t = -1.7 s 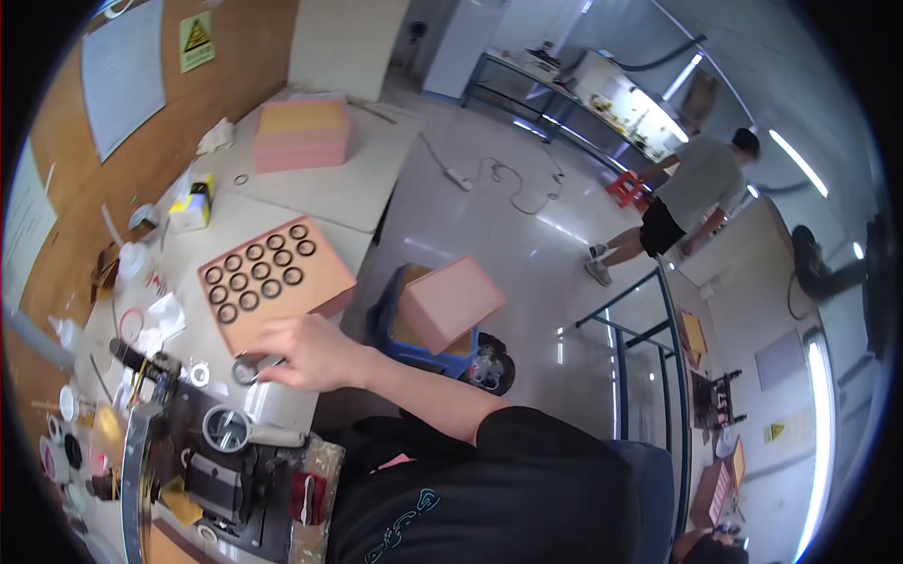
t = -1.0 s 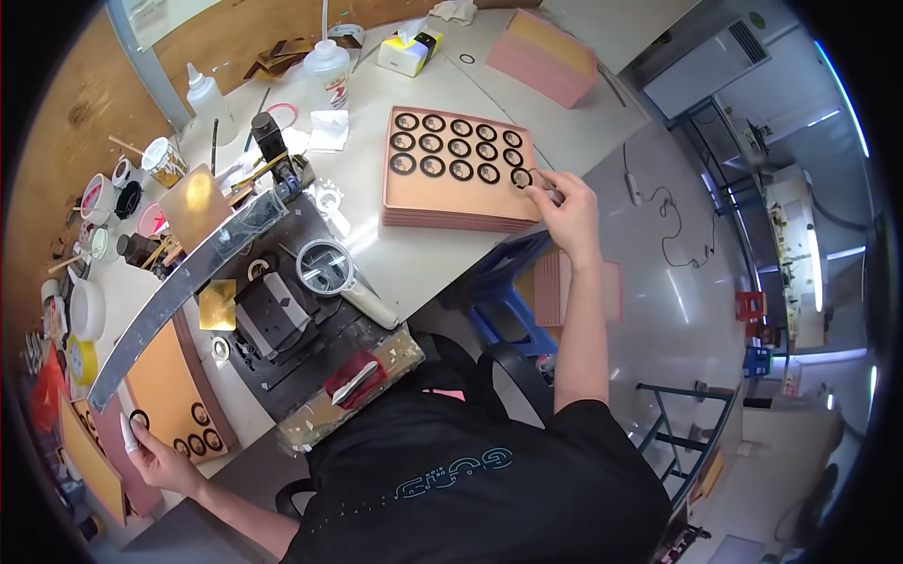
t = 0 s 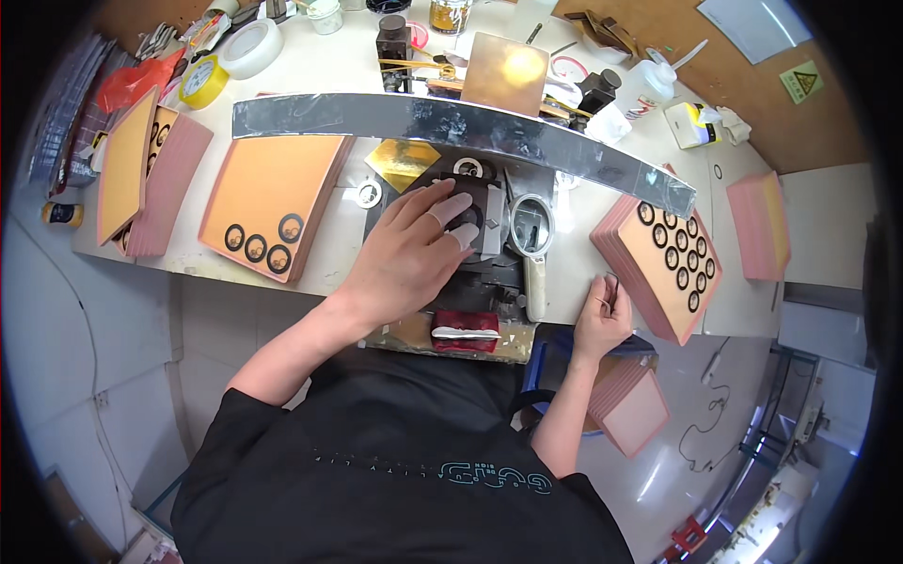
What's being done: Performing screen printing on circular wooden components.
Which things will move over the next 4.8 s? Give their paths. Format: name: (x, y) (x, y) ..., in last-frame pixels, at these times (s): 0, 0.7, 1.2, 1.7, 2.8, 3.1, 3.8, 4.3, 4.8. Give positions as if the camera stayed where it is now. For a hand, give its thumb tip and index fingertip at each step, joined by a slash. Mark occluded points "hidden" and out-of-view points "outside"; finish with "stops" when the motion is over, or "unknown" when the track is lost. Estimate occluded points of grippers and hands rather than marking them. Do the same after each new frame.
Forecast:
hinged metal printing screen with pink ink: (473, 127) (473, 127) (473, 127) (473, 127) (473, 127) (473, 127) (473, 127) (473, 127) (451, 205)
red dusting pad with white grip: (464, 333) (464, 333) (464, 333) (464, 333) (466, 333) (474, 306) (445, 287) (456, 331) (456, 331)
metal tweezers: (611, 293) (610, 297) (609, 299) (610, 298) (534, 388) (532, 380) (546, 370) (555, 364) (652, 259)
left hand: (461, 249)/(467, 234) (457, 262)/(462, 238) (459, 270)/(464, 238) (459, 277)/(464, 240) (471, 305)/(471, 237) (414, 275)/(405, 189) (401, 264)/(402, 213) (457, 286)/(460, 238) (240, 303)/(276, 184)
right hand: (598, 282)/(608, 277) (602, 282)/(603, 283) (602, 283)/(604, 284) (603, 282)/(604, 282) (528, 333)/(526, 325) (512, 315)/(507, 305) (486, 284)/(479, 272) (548, 321)/(548, 305) (627, 197)/(640, 174)

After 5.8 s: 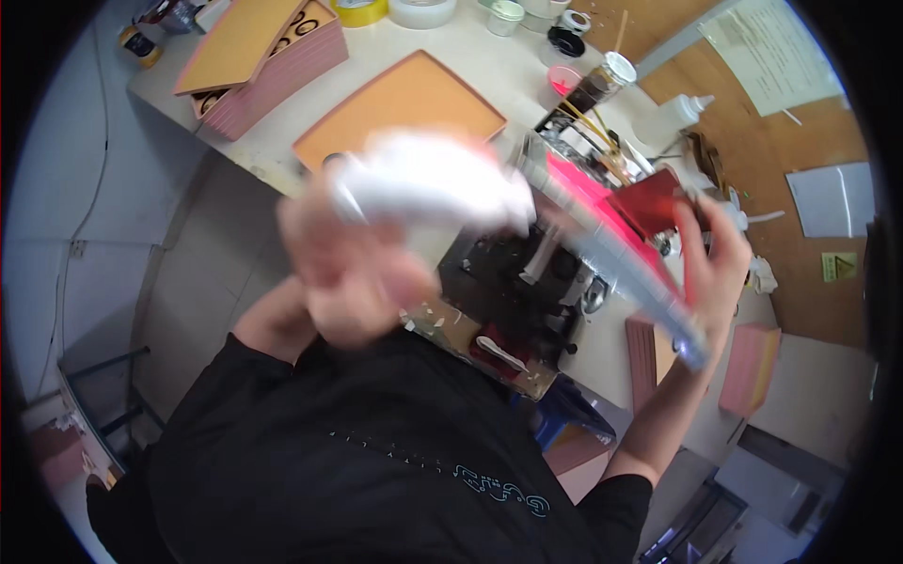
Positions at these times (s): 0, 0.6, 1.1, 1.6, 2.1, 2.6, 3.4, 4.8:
black ring component: hidden (553, 257) (552, 258) (663, 322) stops
black ring component: hidden (392, 186) (368, 148) (350, 159) (454, 203) (550, 252) (549, 261) (553, 259)
hinged metal printing screen with pink ink: (607, 240) (640, 207) stops
flat brass-coloured squeegee: (649, 204) (651, 171) stops
red dusting pad with white grip: (501, 351) (501, 351) (501, 351) (501, 351) (501, 351) (501, 351) (501, 351) (515, 311)
metal tweezers: hidden (606, 324) (635, 362) (668, 410) (703, 469) (698, 500) (625, 365) (546, 372)
left hand: (433, 243)/(495, 207) (382, 196)/(396, 183) (361, 151)/(376, 128) (341, 161)/(350, 135) (521, 222)/(543, 213) (536, 278)/(544, 272) (531, 301)/(545, 276) (381, 261)/(399, 179)
right hand: (677, 218)/(679, 196) (582, 293)/(600, 262) (569, 284)/(579, 254) (656, 341)/(672, 331) (682, 532)/(750, 500) outside (619, 358)/(619, 353) (555, 314)/(550, 307)

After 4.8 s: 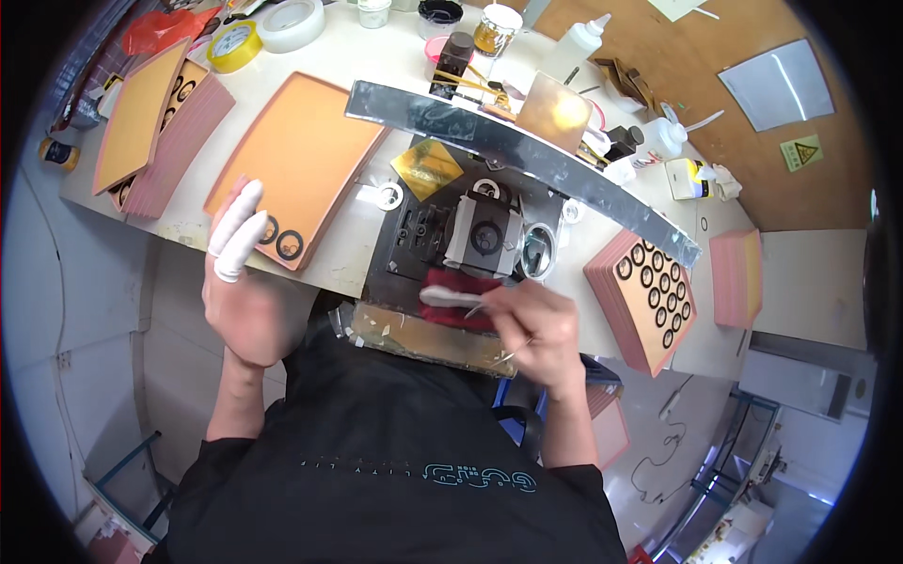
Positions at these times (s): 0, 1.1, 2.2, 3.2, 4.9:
black ring component: (485, 237) (485, 237) (485, 237) (641, 287) (637, 287)
black ring component: (254, 212) (254, 212) (244, 207) (230, 191) (484, 236)
hinged metal printing screen with pink ink: (529, 152) (468, 236) (530, 154) stops
flat brass-coloured squeegee: (555, 113) (512, 193) (557, 110) stops
red dusting pad with white grip: (460, 299) (469, 338) stops
metal tweezers: (508, 354) (561, 276) (577, 261) hidden (581, 317)
left hand: (285, 297)/(286, 211) (351, 301)/(389, 285) (245, 220)/(245, 200) (227, 192)/(229, 168) (467, 288)/(486, 249)
right hand: (502, 292)/(494, 286) (561, 228)/(547, 201) (553, 264)/(568, 229) (639, 307)/(652, 293) (575, 304)/(578, 302)

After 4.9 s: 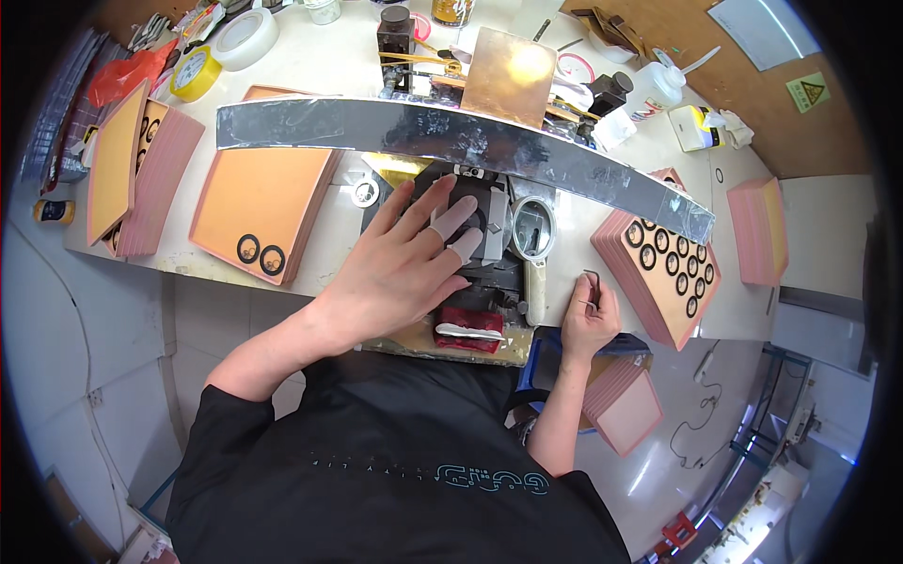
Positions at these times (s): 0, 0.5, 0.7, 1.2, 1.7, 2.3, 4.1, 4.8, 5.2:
black ring component: (248, 248) (248, 248) (248, 248) (248, 248) (248, 248) hidden (258, 238) (210, 232) (224, 233)
hinged metal printing screen with pink ink: (473, 138) (473, 138) (473, 138) (473, 138) (473, 138) (498, 195) (494, 128) stops
red dusting pad with white grip: (468, 331) (471, 332) (489, 257) (482, 166) (434, 338) stops
metal tweezers: (593, 293) (505, 386) (504, 385) (502, 381) (499, 376) (678, 311) hidden hidden hidden
left hand: (456, 282)/(470, 238) (462, 359)/(494, 249) (424, 438)/(489, 311) (356, 505)/(494, 367) (434, 288)/(449, 227) (174, 293)/(220, 163) (247, 247)/(244, 232) (215, 242)/(213, 224) (222, 239)/(213, 213)
right hand: (585, 281)/(589, 278) (504, 346)/(500, 333) (531, 279)/(526, 265) (512, 232)/(504, 211) (501, 339)/(502, 328) (659, 249)/(671, 235) (730, 340)/(740, 318) (513, 249)/(509, 202) (505, 244)/(499, 203)

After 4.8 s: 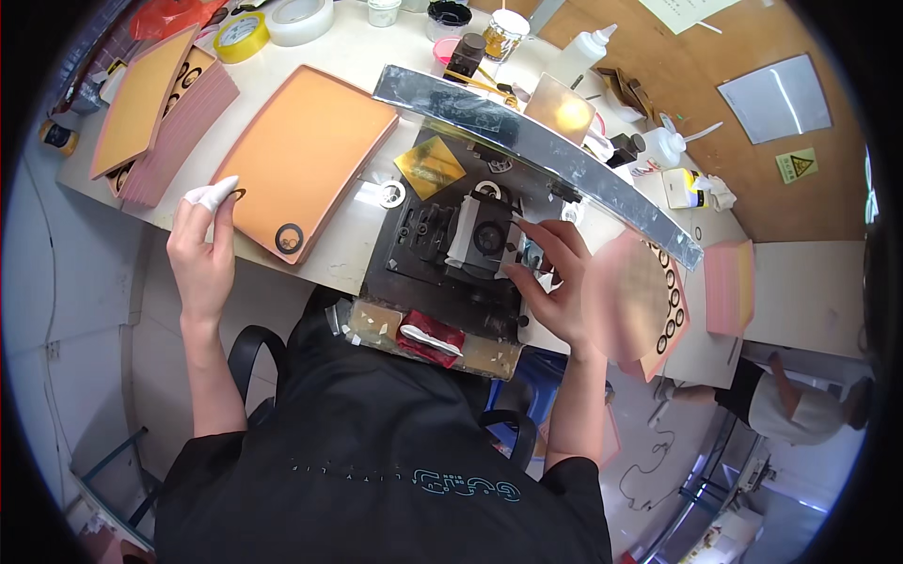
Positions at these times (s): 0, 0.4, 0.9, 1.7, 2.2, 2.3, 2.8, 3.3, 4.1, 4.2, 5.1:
black ring component: (488, 237) (496, 240) (643, 316) (636, 318) stops
black ring component: (234, 195) (253, 197) (284, 192) (484, 238) (482, 238) (481, 239) (486, 239) stops
hinged metal printing screen with pink ink: (547, 148) (547, 148) (547, 148) (547, 148) (547, 148) (547, 148) (547, 148) (547, 148) (464, 239) (464, 241) (544, 162)
flat brass-coloured squeegee: (560, 111) (560, 111) (560, 111) (560, 111) (560, 111) (560, 111) (560, 111) (560, 111) (517, 193) (512, 194) (559, 117)
red dusting pad with white grip: (430, 340) (430, 340) (430, 340) (430, 340) (430, 340) (430, 340) (487, 262) (499, 200) (457, 340) stops
metal tweezers: hidden hidden hidden (577, 335) (576, 333) (574, 348) hidden hidden (562, 270) (558, 273) hidden
left hand: (234, 206)/(237, 187) (246, 204)/(245, 174) (271, 195)/(276, 170) (474, 271)/(487, 253) (473, 288)/(487, 252) (471, 296)/(487, 252) (383, 272)/(380, 187) (331, 332)/(328, 207) (343, 290)/(383, 275) (343, 292)/(383, 276) (293, 204)/(301, 176)
right hand: (518, 269)/(523, 227) (513, 263)/(515, 226) (640, 335)/(651, 327) (566, 318)/(578, 311) (565, 320)/(568, 318) (553, 329)/(555, 327) (527, 287)/(523, 277) (531, 239)/(527, 227) (560, 220)/(555, 194) (554, 225)/(546, 201) (638, 195)/(651, 177)

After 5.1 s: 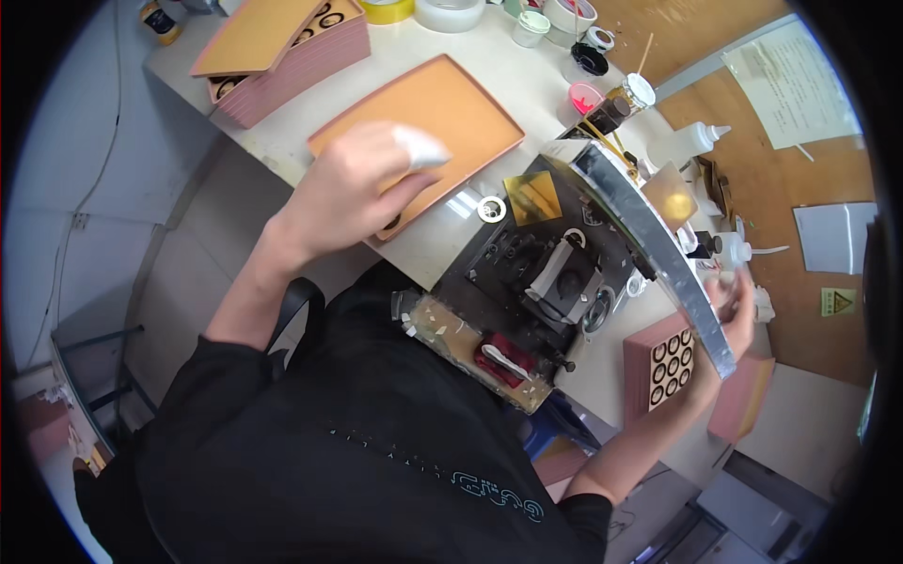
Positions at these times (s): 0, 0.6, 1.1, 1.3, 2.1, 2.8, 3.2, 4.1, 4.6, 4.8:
black ring component: (569, 285) (569, 285) (590, 286) (668, 364) (658, 407) stops
black ring component: (391, 221) (383, 206) (380, 167) (347, 158) (470, 222) (564, 279) (570, 278) hidden hidden hidden
hinged metal printing screen with pink ink: (649, 243) (649, 243) (649, 243) (649, 243) (649, 243) (649, 243) (649, 243) (588, 284) (566, 270) (578, 268)
flat brass-coloured squeegee: (669, 196) (669, 196) (669, 196) (669, 196) (669, 196) (669, 196) (669, 196) (669, 196) (589, 286) (585, 306)
metal tweezers: hidden hidden hidden hidden hidden hidden (525, 437) (667, 327) (594, 371) (589, 394)
left hand: (415, 184)/(434, 162) (374, 216)/(390, 202) (367, 175)/(382, 151) (336, 160)/(345, 132) (557, 279)/(578, 273) (532, 314)/(553, 291) (525, 317)/(545, 268) (433, 279)/(484, 271) (429, 288)/(470, 289) (424, 294)/(469, 292)
right hand: (699, 283)/(714, 270) (581, 310)/(598, 274) (594, 315)/(610, 286) (656, 386)/(673, 375) (617, 387)/(637, 382) (594, 376)/(600, 374) (538, 377)/(540, 365) (664, 311)/(678, 296) (608, 330)/(604, 304) (608, 346)/(605, 320)

